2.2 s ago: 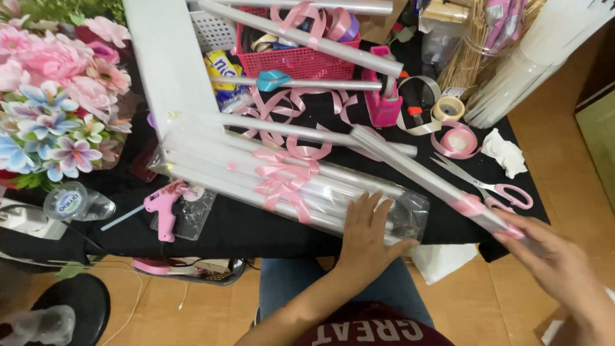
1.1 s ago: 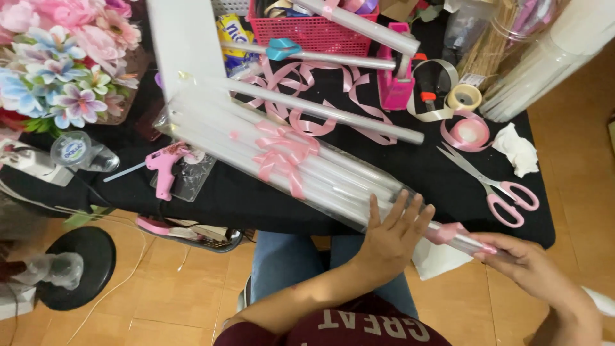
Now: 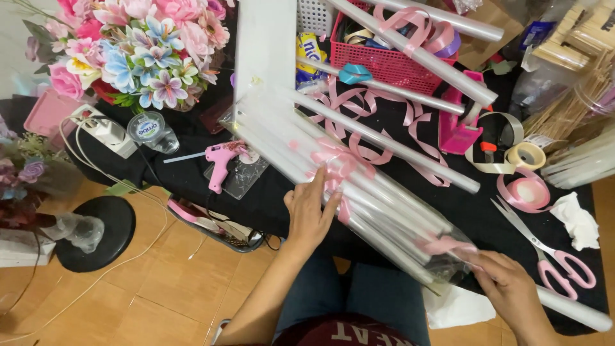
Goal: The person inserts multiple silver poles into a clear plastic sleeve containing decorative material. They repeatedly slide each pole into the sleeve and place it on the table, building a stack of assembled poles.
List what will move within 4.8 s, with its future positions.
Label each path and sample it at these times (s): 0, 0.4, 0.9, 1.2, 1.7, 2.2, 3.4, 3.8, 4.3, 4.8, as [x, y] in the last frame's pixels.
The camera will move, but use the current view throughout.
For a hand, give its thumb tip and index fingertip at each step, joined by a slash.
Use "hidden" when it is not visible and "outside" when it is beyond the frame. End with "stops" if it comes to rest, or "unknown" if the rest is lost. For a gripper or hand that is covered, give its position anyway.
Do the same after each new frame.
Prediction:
clear plastic sleeve of poles: [348, 185] [340, 181] [347, 185] [349, 183] [340, 179] [339, 177] stops
silver pole with pink ribbon: [461, 253] [426, 239] [430, 247] [425, 241] [420, 231] [412, 222] [341, 181] hidden hidden hidden
silver pole with pink ribbon: [384, 142] [384, 142] [384, 142] [384, 142] [384, 142] [384, 142] [384, 142] [384, 142] [375, 142] [402, 117]
left hand: [338, 194]/[325, 166] [348, 204]/[342, 182] [350, 203]/[342, 184] [354, 203]/[344, 184] [348, 204]/[328, 173] [338, 200]/[319, 174] [341, 202]/[324, 177] [344, 206]/[329, 181] [343, 209]/[329, 186] [335, 209]/[333, 192]
right hand: [475, 268]/[458, 254] [440, 253]/[436, 240] [516, 304]/[536, 279] [512, 309]/[518, 284] [506, 294]/[505, 278] [504, 270]/[500, 266] [428, 250]/[430, 239] [439, 259]/[425, 261] [424, 182]/[421, 158] [466, 180]/[459, 161]

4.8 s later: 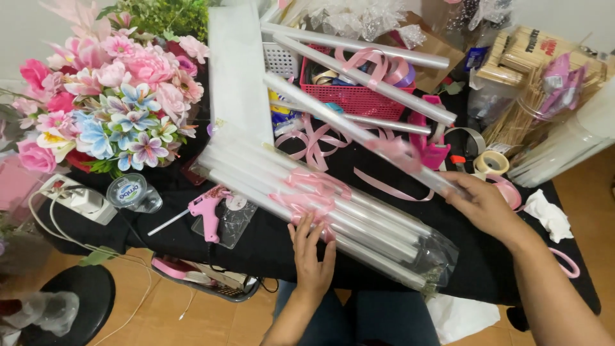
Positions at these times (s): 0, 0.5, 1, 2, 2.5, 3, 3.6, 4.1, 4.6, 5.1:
silver pole with pink ribbon: [377, 144] [388, 232] [388, 215] [566, 299] outside [552, 328] [476, 282] [430, 276] [417, 259] [378, 250]
left hand: [330, 240]/[325, 224] [406, 267]/[376, 174] [405, 232]/[397, 211] [462, 291]/[443, 246] [435, 270]/[442, 249] [442, 272]/[453, 247] [451, 276]/[460, 256] [369, 251]/[329, 227] [336, 241]/[296, 225] [330, 233]/[288, 222]
right hand: [445, 193]/[435, 176] [476, 298]/[445, 284] [474, 264]/[466, 244] [585, 343]/[582, 306] outside outside/[564, 333] [496, 294]/[480, 279] [452, 285]/[436, 275] [441, 265]/[428, 255] [486, 296]/[487, 260]

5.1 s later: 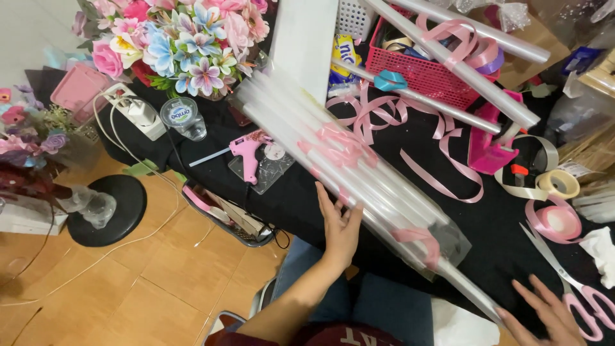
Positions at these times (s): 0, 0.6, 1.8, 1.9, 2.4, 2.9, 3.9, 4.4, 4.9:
clear plastic sleeve of poles: [351, 173] [365, 156] [353, 145] [352, 151] [351, 160] [351, 157] [351, 157] [352, 154] [356, 153]
silver pole with pink ribbon: [402, 235] [382, 183] hidden hidden hidden hidden hidden hidden hidden
silver pole with pink ribbon: [448, 61] [448, 61] [448, 61] [448, 61] [443, 56] [416, 140] [455, 239] [582, 309] outside
left hand: [358, 205]/[318, 184] [374, 185]/[335, 158] [373, 186]/[328, 166] [378, 192]/[328, 168] [376, 196]/[334, 169] [421, 202]/[361, 145] [473, 258]/[475, 246] [455, 250]/[457, 218] [450, 234]/[449, 240]
right hand: [502, 314]/[517, 279] [456, 265]/[460, 240] [431, 256]/[416, 237] [437, 262]/[416, 248] [482, 115]/[496, 80] [493, 252]/[482, 224] [467, 289]/[475, 251] outside/[608, 331] outside

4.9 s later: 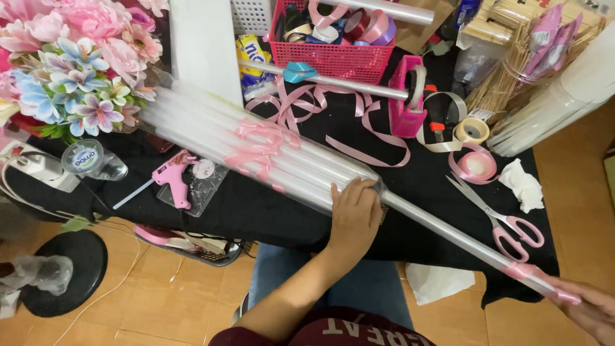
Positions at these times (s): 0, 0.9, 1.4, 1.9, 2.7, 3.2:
clear plastic sleeve of poles: [264, 149] [265, 147] [259, 147] [263, 146] [270, 152] [284, 145]
silver pole with pink ribbon: [517, 270] [376, 189] [344, 188] [333, 178] [330, 169] [335, 159]
left hand: [374, 201]/[374, 208] [385, 202]/[387, 203] [382, 205]/[385, 204] [380, 197]/[382, 197] [399, 201]/[398, 203] [396, 209]/[396, 213]
right hand: [574, 315]/[543, 283] [408, 215]/[402, 197] [387, 209]/[382, 192] [420, 213]/[418, 197] [438, 223]/[447, 225] [435, 229]/[440, 234]

